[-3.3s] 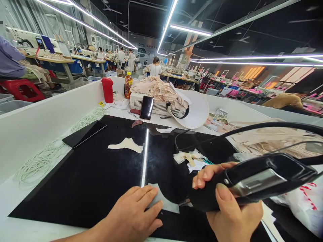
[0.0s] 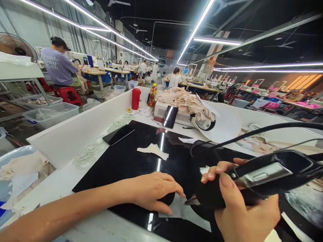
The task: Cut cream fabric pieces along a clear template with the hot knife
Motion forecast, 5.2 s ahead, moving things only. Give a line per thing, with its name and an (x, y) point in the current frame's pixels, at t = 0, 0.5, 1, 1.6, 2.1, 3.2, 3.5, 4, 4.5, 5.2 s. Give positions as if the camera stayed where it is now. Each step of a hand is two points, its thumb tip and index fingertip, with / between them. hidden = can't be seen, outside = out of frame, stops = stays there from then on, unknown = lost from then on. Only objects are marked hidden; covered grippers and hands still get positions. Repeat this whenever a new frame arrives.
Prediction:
black corded hot knife: (256, 178) (242, 178) (242, 186) (235, 188) (270, 188) (251, 193) (250, 198) (254, 210) (276, 200) (256, 191)
thin translucent cream fabric piece: (183, 210) (180, 210) (179, 213) (173, 212) (169, 198) (172, 207) (171, 208) (171, 208) (178, 205) (176, 203)
left hand: (172, 218)/(185, 200) (171, 238)/(184, 200) outside/(185, 199) outside/(182, 202) (160, 177)/(161, 180) outside/(181, 206) outside/(181, 205) (171, 240)/(180, 204) (170, 204)/(170, 207) (170, 213)/(174, 208)
right hand: (217, 169)/(234, 162) (211, 172)/(223, 164) (209, 179)/(218, 170) (201, 183)/(210, 171) (229, 177)/(243, 170) (214, 183)/(224, 174) (214, 190)/(223, 179) (215, 200)/(224, 184) (236, 187)/(255, 179) (214, 182)/(227, 174)

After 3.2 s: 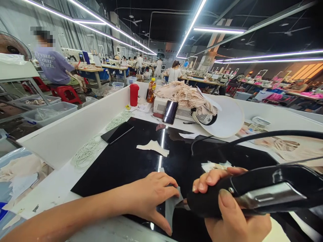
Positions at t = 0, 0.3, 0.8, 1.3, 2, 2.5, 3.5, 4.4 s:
black corded hot knife: (257, 192) (257, 197) (262, 210) (286, 198) (263, 189) (261, 195) (291, 201) (292, 193)
thin translucent cream fabric piece: (173, 204) (172, 205) (172, 205) (179, 201) (177, 200) (178, 200) (178, 200) (181, 200)
left hand: (174, 241)/(182, 202) (173, 240)/(182, 202) (172, 237)/(181, 201) (171, 201)/(171, 204) (171, 210)/(175, 205) (174, 227)/(179, 208) (179, 241)/(184, 202) (179, 239)/(187, 207)
right hand: (216, 181)/(228, 171) (216, 189)/(226, 176) (218, 200)/(227, 182) (241, 185)/(261, 176) (217, 180)/(231, 171) (217, 186)/(230, 176) (241, 185)/(261, 177) (249, 179)/(270, 175)

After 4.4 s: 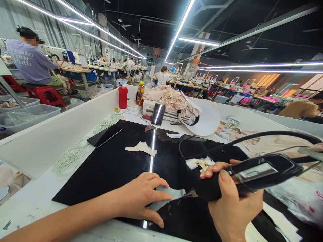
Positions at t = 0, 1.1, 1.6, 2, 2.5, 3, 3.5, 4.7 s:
black corded hot knife: (247, 176) (243, 176) (240, 164) (244, 160) stops
thin translucent cream fabric piece: (168, 196) (168, 195) (165, 196) (161, 190) (146, 158) (143, 146) stops
left hand: (166, 232)/(174, 202) (165, 231)/(174, 201) (160, 191)/(163, 182) (160, 185)/(160, 184) (146, 159)/(146, 148) (140, 142)/(143, 136) (138, 146)/(141, 139) (215, 230)/(216, 228)
right hand: (218, 168)/(233, 164) (216, 166)/(231, 164) (213, 164)/(224, 160) unknown

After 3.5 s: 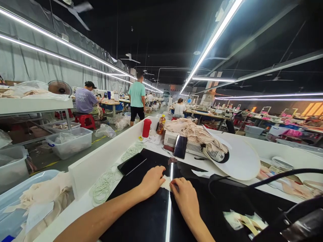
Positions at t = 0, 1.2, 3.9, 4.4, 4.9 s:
left hand: (162, 179)/(165, 172) outside outside outside outside
right hand: (172, 182)/(171, 186) outside unknown

